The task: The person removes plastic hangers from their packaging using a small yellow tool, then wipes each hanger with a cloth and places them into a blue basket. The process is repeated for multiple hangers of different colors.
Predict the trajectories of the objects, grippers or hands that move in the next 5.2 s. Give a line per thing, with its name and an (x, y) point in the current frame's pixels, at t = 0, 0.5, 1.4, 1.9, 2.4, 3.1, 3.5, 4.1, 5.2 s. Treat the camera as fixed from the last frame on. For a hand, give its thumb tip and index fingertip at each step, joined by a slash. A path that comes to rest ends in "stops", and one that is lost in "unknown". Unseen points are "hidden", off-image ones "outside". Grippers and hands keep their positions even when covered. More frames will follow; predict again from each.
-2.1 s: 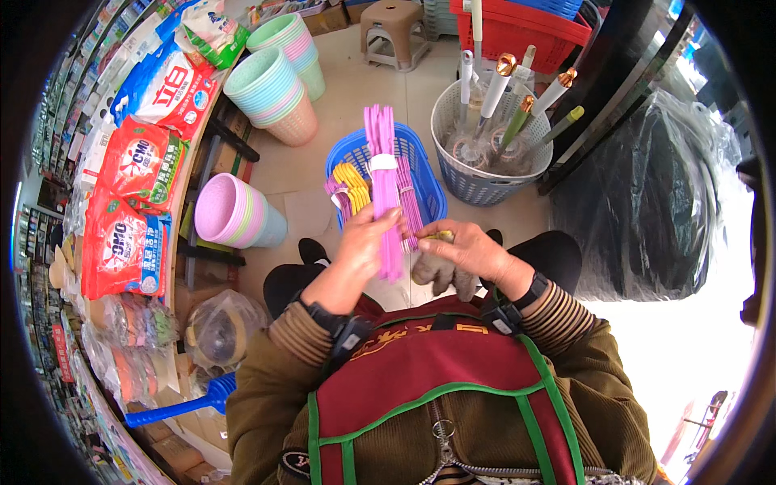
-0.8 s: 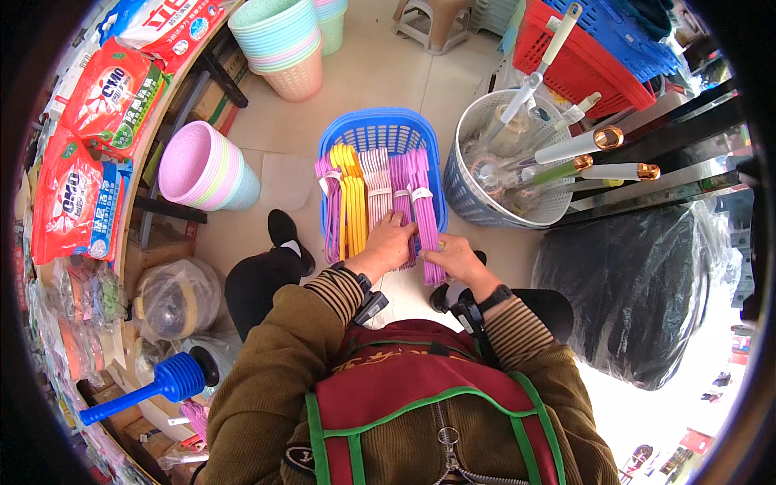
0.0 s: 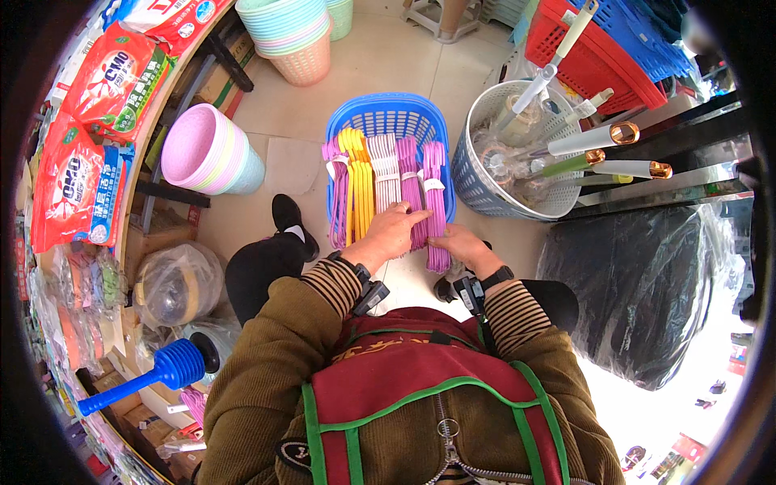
purple hanger bundle with white label: (435, 204) (438, 200) (427, 195) (429, 194) (420, 180) stops
gray cloth with yellow trim: hidden hidden hidden hidden (477, 261) (438, 276) (417, 273) (410, 271) (239, 272)
left hand: (404, 235)/(429, 213) (405, 237)/(422, 224) (404, 235)/(420, 213) (394, 222)/(410, 202) (221, 309)/(223, 299) (303, 328)/(301, 325) (302, 323)/(301, 320) (293, 317)/(289, 321) (299, 329)/(304, 313)
right hand: (428, 240)/(426, 236) (439, 233)/(435, 226) (420, 226)/(423, 226) (424, 220)/(440, 223) (485, 238)/(481, 232) (442, 249)/(440, 247) (420, 249)/(420, 247) (410, 254)/(409, 251) (297, 320)/(246, 287)

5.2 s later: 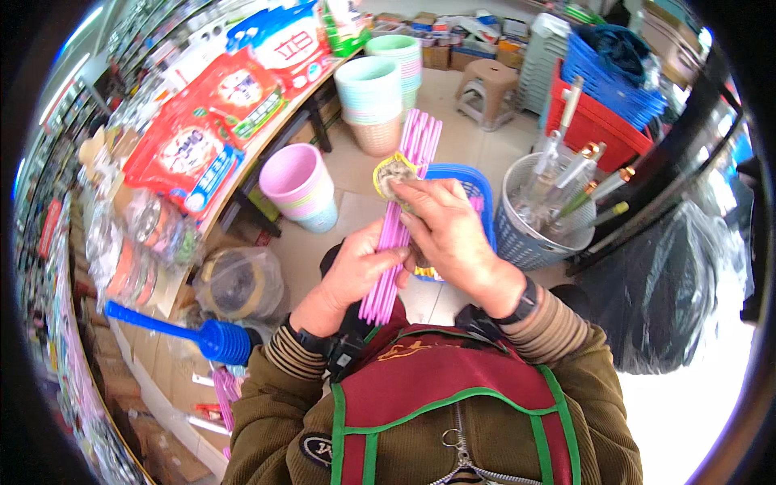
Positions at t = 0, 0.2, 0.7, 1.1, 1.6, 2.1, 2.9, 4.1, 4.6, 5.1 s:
purple hanger bundle with white label: (399, 218) (415, 211) (426, 207) (434, 219) (415, 206) (436, 241) (436, 220) (453, 227) (435, 219) (441, 218)
gray cloth with yellow trim: (398, 179) (407, 204) (421, 224) (462, 171) (493, 220) (454, 172) (517, 179) (513, 177) (491, 193) (532, 173)
left hand: (402, 250)/(408, 240) (418, 252)/(424, 247) (422, 241)/(433, 235) (430, 241)/(443, 235) (402, 238)/(416, 232) (424, 266)/(429, 268) (404, 260)/(412, 259) (399, 285)/(407, 285) (387, 270)/(397, 273) (387, 268)/(396, 274)
right hand: (415, 221)/(401, 185) (429, 254)/(408, 229) (455, 259)/(435, 238) (476, 202)/(467, 177) (494, 203)/(493, 184) (448, 173)/(450, 157) (542, 162)/(527, 146) (520, 174)/(512, 158) (516, 196)/(507, 169) (510, 188)/(509, 161)

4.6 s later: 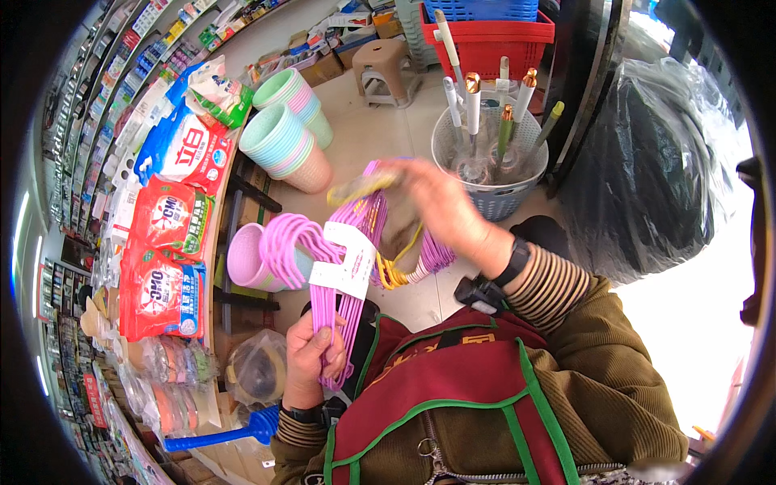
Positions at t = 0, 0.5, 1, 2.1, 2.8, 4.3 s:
purple hanger bundle with white label: (343, 259) (342, 259) (341, 246) (354, 260) (367, 262) (350, 265)
gray cloth with yellow trim: (386, 200) (419, 151) (386, 177) (426, 199) (426, 191) hidden
left hand: (324, 328)/(341, 322) (314, 333)/(334, 327) (324, 322)/(345, 314) (320, 334)/(345, 329) (341, 335)/(358, 336) (326, 329)/(345, 328)
right hand: (412, 186)/(389, 166) (405, 180)/(386, 156) (376, 215)/(361, 196) (415, 173)/(418, 151) (410, 175)/(414, 159) (377, 242)/(371, 233)

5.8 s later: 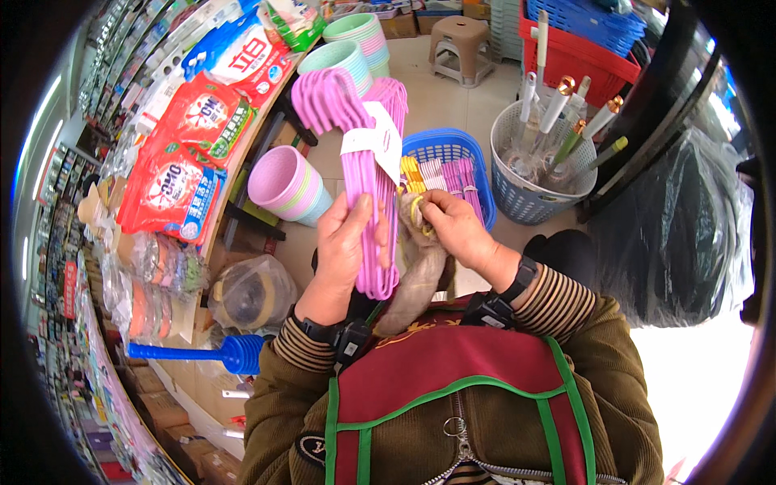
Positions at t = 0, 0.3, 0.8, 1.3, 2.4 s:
purple hanger bundle with white label: (371, 164) (400, 154) (421, 172) (414, 206) (426, 222)
gray cloth with yellow trim: (415, 255) (414, 248) (412, 236) (441, 195) hidden
left hand: (365, 196)/(380, 204) (431, 176)/(429, 159) (360, 141)/(375, 140) (363, 168)/(377, 158) (382, 184)/(396, 178)
right hand: (420, 206)/(412, 207) (418, 187)/(401, 187) (423, 236)/(421, 236) (428, 211)/(436, 199) (422, 265)/(416, 251)

